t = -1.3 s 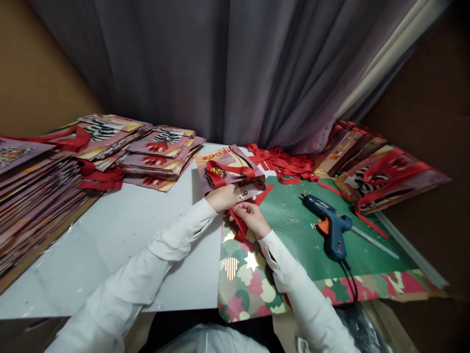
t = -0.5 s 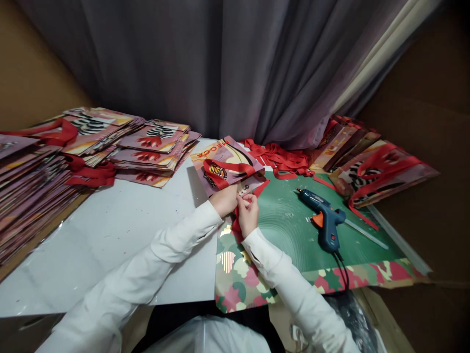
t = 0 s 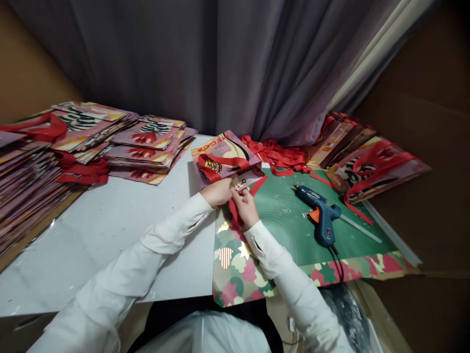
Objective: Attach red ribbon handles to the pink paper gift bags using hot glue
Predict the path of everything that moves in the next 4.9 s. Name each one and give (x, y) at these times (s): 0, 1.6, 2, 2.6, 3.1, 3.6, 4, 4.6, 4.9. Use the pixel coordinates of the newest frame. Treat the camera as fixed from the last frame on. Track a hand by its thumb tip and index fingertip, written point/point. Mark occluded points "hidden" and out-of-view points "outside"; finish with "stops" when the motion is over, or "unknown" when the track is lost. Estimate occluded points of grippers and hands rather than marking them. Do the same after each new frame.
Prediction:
pink butterfly paper gift bag: (227, 161) (218, 165) (225, 162) (227, 163) stops
red ribbon handle: (234, 214) (241, 235) (240, 232) (241, 230) (240, 227) (240, 226) (239, 233) stops
left hand: (232, 192)/(236, 184) (235, 195)/(232, 192) (239, 187)/(234, 186) (239, 187)/(235, 185) (243, 190)/(237, 184) (239, 191)/(236, 182) stops
right hand: (231, 189)/(234, 194) (238, 190)/(240, 196) (238, 187)/(237, 197) (242, 188)/(239, 198) (243, 186)/(244, 197) (242, 188)/(244, 195) (244, 190)/(244, 195) (241, 186)/(245, 193) (240, 189)/(243, 194)

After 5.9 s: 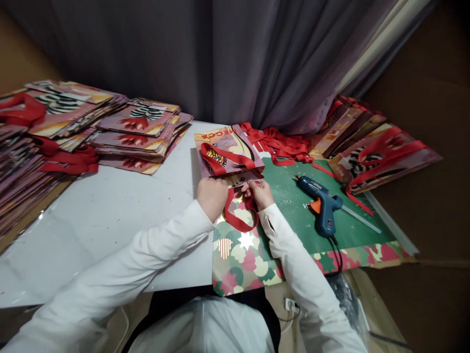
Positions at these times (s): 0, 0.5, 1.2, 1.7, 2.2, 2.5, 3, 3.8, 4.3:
red ribbon handle: (241, 226) (243, 234) (235, 230) (256, 230) (255, 216) (240, 234) (253, 238) stops
blue hot glue gun: (323, 198) (323, 198) (323, 198) (323, 198) (323, 198) (323, 198) (321, 195) (336, 217) (267, 204)
left hand: (222, 187)/(223, 190) (224, 201)/(229, 199) (211, 210)/(231, 200) stops
right hand: (246, 177)/(246, 182) (255, 171)/(250, 164) (243, 215)/(239, 205) (231, 241)/(224, 227) (229, 229)/(224, 212) (244, 220)/(243, 204) (304, 204)/(314, 204) (310, 237)/(314, 237) (278, 214)/(266, 199)

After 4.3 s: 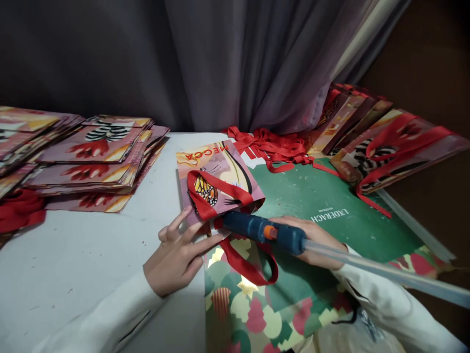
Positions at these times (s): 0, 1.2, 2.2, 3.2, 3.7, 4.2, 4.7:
pink butterfly paper gift bag: (218, 180) (217, 184) (219, 181) (209, 182) (207, 184) (209, 183) (216, 180)
blue hot glue gun: (270, 232) (250, 223) (269, 218) (264, 218) (252, 223) (254, 220) (257, 218)
left hand: (197, 248)/(225, 236) (191, 251)/(221, 237) (195, 253)/(223, 237) (207, 257)/(223, 240) (207, 258)/(224, 239) (205, 258)/(223, 239) (189, 256)/(223, 237)
right hand: (286, 247)/(268, 226) (261, 237)/(254, 229) (290, 230)/(282, 228) (288, 219)/(282, 221) (285, 217)/(274, 216) unknown

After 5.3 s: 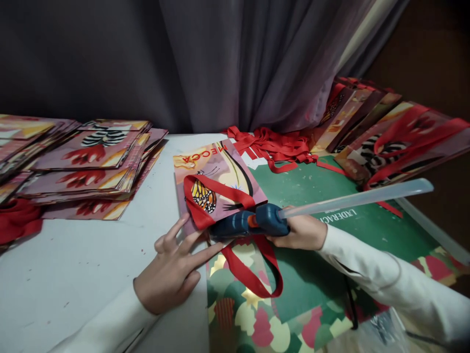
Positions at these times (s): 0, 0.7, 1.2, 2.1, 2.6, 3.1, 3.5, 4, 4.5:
pink butterfly paper gift bag: (217, 186) (218, 186) (214, 186) (203, 191) (201, 194) (202, 192) (206, 190) (211, 189) (212, 189)
blue hot glue gun: (255, 222) (271, 218) (283, 214) (279, 214) (271, 214) (293, 224) (312, 233) (273, 217) (331, 204)
left hand: (189, 262)/(224, 244) (192, 265)/(225, 244) (201, 267)/(224, 247) (207, 272)/(224, 247) (210, 271)/(229, 244) (206, 269)/(224, 246) (202, 269)/(224, 246) (199, 267)/(224, 245) (199, 268)/(226, 245)
right hand: (271, 240)/(271, 235) (285, 237)/(286, 232) (298, 234)/(302, 231) (304, 223)/(297, 224) (290, 218)/(284, 224) unknown

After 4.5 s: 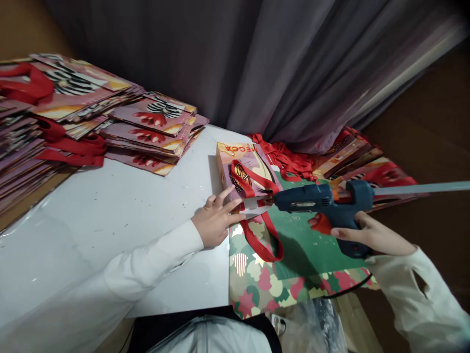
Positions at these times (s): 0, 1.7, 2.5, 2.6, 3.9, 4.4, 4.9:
blue hot glue gun: (332, 200) (282, 198) (325, 208) (337, 209) (324, 219) stops
left hand: (224, 228)/(246, 217) (225, 230)/(249, 218) (224, 230)/(247, 219) (225, 229)/(246, 219) (239, 202)/(238, 185) (244, 222)/(252, 210) (250, 217)/(250, 200)
right hand: (328, 232)/(348, 232) (304, 205)/(297, 204) (321, 231)/(320, 220) (329, 235)/(334, 232) (264, 199)/(270, 198) (268, 212)/(265, 211) (265, 220)/(258, 210)

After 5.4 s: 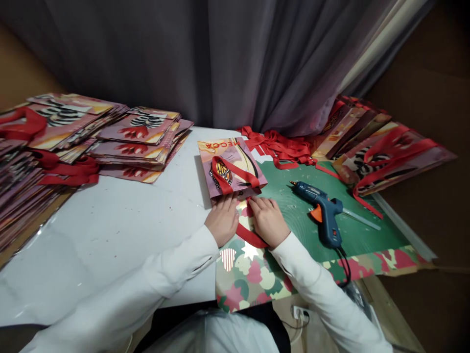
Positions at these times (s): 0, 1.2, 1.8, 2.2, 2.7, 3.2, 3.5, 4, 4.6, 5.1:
left hand: (237, 213)/(237, 195) (224, 204)/(229, 201) (188, 206)/(186, 208) (200, 211)/(197, 204) (236, 206)/(237, 194) (223, 204)/(222, 205) (224, 205)/(231, 196) (224, 204)/(230, 198) (221, 205)/(225, 200) (230, 203)/(237, 195)
right hand: (255, 213)/(247, 200) (251, 202)/(242, 194) (247, 203)/(240, 194) (247, 203)/(240, 196) (244, 202)/(238, 196) (258, 201)/(253, 197) (249, 201)/(243, 193) (257, 200)/(252, 198) (257, 200)/(253, 199) (249, 201)/(244, 196)

